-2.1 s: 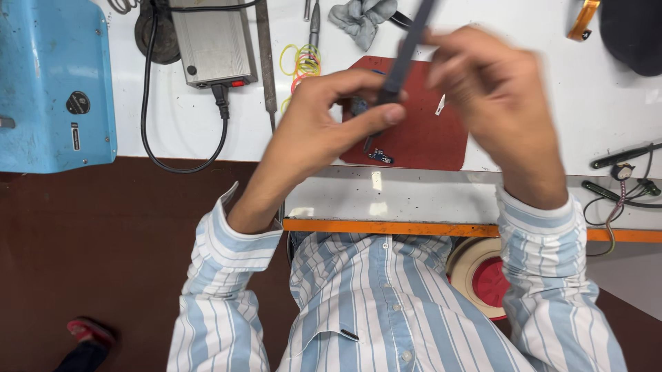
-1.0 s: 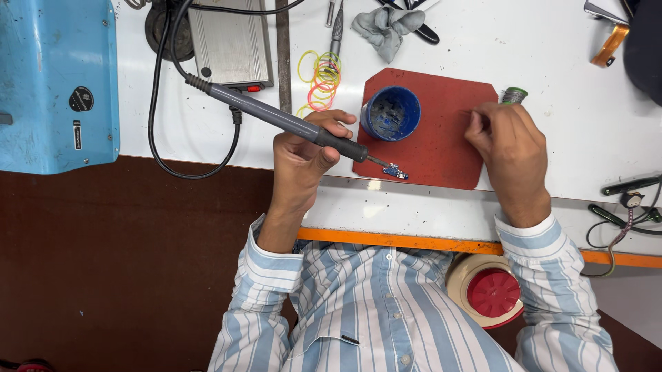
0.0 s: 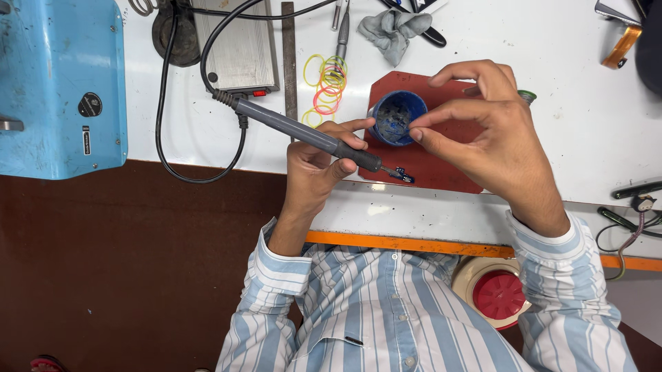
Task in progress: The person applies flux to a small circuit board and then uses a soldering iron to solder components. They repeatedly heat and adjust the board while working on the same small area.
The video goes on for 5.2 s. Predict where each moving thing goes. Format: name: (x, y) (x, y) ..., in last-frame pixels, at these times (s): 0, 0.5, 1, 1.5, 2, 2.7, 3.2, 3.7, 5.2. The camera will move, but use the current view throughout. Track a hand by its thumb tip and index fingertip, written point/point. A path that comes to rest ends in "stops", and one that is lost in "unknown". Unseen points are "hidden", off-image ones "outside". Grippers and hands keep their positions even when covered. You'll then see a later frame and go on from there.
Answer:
grey soldering iron: (305, 134) (307, 135) (307, 141) (310, 142) (335, 150) (370, 152) (376, 151) stops
small thin metal blade: (404, 135) (406, 138) (414, 136) (408, 141) (426, 181) (414, 189) (415, 194) stops
left hand: (355, 167)/(358, 148) (359, 168)/(361, 149) (358, 175)/(360, 156) (360, 178)/(362, 160) (368, 198)/(374, 184) (387, 201)/(390, 188) (390, 204)/(393, 189) stops
right hand: (413, 139)/(417, 125) (418, 142)/(424, 131) (427, 139)/(429, 127) (418, 143)/(422, 132) (434, 184)/(441, 177) (418, 196)/(428, 195) (415, 205)/(422, 203) (412, 201)/(418, 202) (416, 203)/(422, 208)

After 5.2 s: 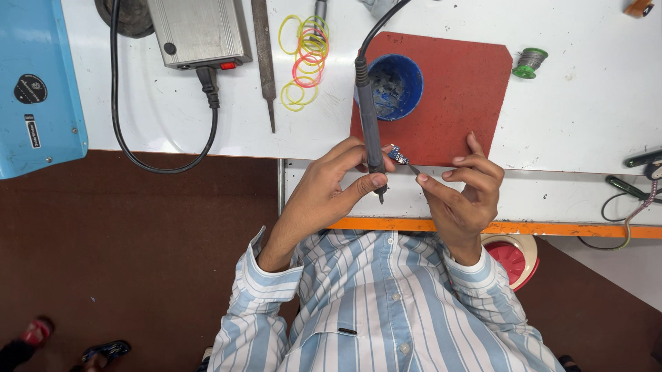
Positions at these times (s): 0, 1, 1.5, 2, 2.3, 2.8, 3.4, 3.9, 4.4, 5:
grey soldering iron: (369, 124) (370, 124) (367, 121) (378, 118) (439, 95) (483, 77) stops
small thin metal blade: (414, 170) (402, 175) (448, 120) (446, 114) hidden hidden hidden hidden hidden hidden
left hand: (385, 185)/(388, 168) (386, 184)/(388, 168) (385, 179)/(387, 163) (388, 187)/(384, 161) (379, 166)/(388, 146) (375, 166)/(382, 143) (378, 162)/(380, 142) (377, 163)/(376, 145) stops
right hand: (412, 180)/(419, 185) (396, 192)/(400, 198) (444, 137)/(453, 130) (373, 161)/(382, 149) (422, 129)/(419, 123) (462, 103)/(451, 103) (462, 96)/(455, 95) (463, 92)/(457, 91) (458, 96)/(457, 91) (458, 99)/(458, 92)

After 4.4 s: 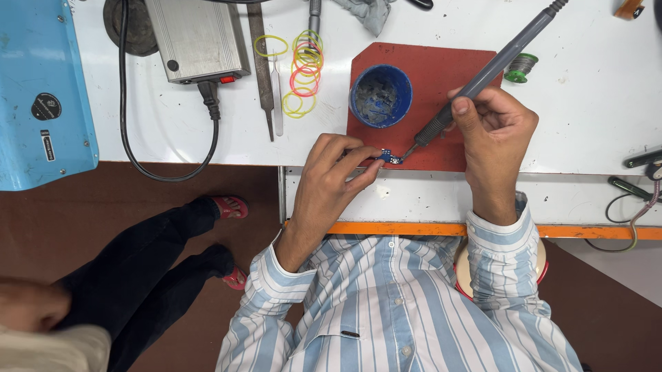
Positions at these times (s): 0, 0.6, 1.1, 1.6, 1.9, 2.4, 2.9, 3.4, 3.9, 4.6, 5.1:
silver tweezers: (277, 98) (277, 98) (277, 98) (277, 98) (277, 98) (277, 98) (277, 98) (275, 94) (269, 109) (308, 209) (348, 186)
yellow rubber band: (271, 45) (271, 45) (271, 45) (271, 45) (271, 45) (271, 45) (271, 45) (271, 45) (261, 89) (331, 200) hidden
left hand: (379, 167)/(376, 153) (378, 168)/(374, 153) (378, 168)/(375, 154) (378, 167)/(375, 152) (379, 169)/(374, 154) (377, 171)/(375, 159) (378, 169)/(376, 155) (287, 102)/(263, 84) (272, 113)/(263, 109) (318, 208)/(309, 200) (357, 197)/(359, 172)

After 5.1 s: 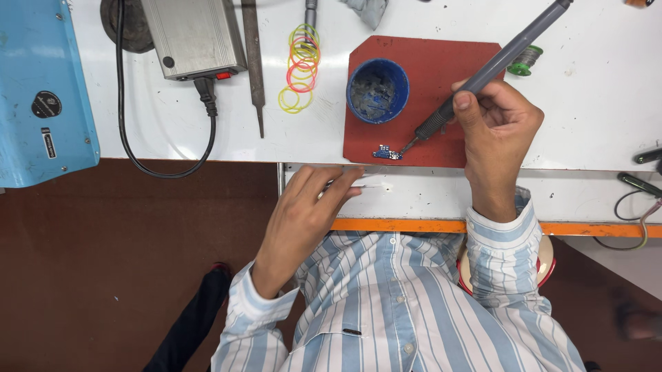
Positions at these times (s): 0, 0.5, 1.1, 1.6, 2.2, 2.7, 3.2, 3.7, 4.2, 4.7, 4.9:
silver tweezers: (346, 183) (360, 158) (360, 158) (358, 158) (358, 158) (359, 157) (361, 165) (359, 173) (359, 173) (366, 174) (366, 173)
left hand: (356, 194)/(357, 168) (360, 177)/(369, 149) (361, 175)/(371, 152) (357, 170)/(368, 151) (359, 167)/(368, 152) (364, 167)/(369, 152) (367, 179)/(371, 152) (371, 184)/(374, 161) stops

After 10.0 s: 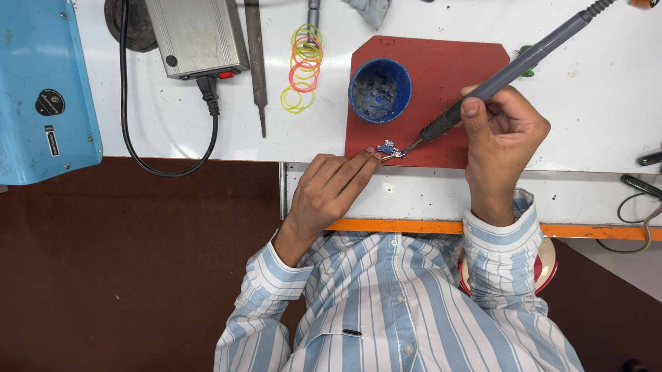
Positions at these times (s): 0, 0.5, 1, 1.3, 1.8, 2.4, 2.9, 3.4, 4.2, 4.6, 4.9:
silver tweezers: (368, 164) (368, 165) (365, 168) (368, 167) (369, 166) (353, 173) (359, 175) (361, 177) (354, 173) (300, 132) (304, 123)
left hand: (367, 173)/(377, 157) (368, 174)/(377, 160) (367, 182)/(373, 159) (363, 176)/(380, 152) (363, 175)/(383, 153) (369, 184)/(367, 150) (364, 160)/(382, 146) (372, 160)/(383, 147) (370, 158)/(363, 149) (301, 139)/(305, 118) (308, 133)/(300, 108)
right hand: (467, 101)/(468, 96) (465, 103)/(465, 97) (491, 96)/(482, 91) (488, 97)/(479, 92) (461, 103)/(462, 97) (472, 98)/(469, 93) (479, 98)/(472, 93) (487, 95)/(478, 92) (493, 95)/(481, 94) (492, 88)/(475, 92) (500, 70)/(480, 79)

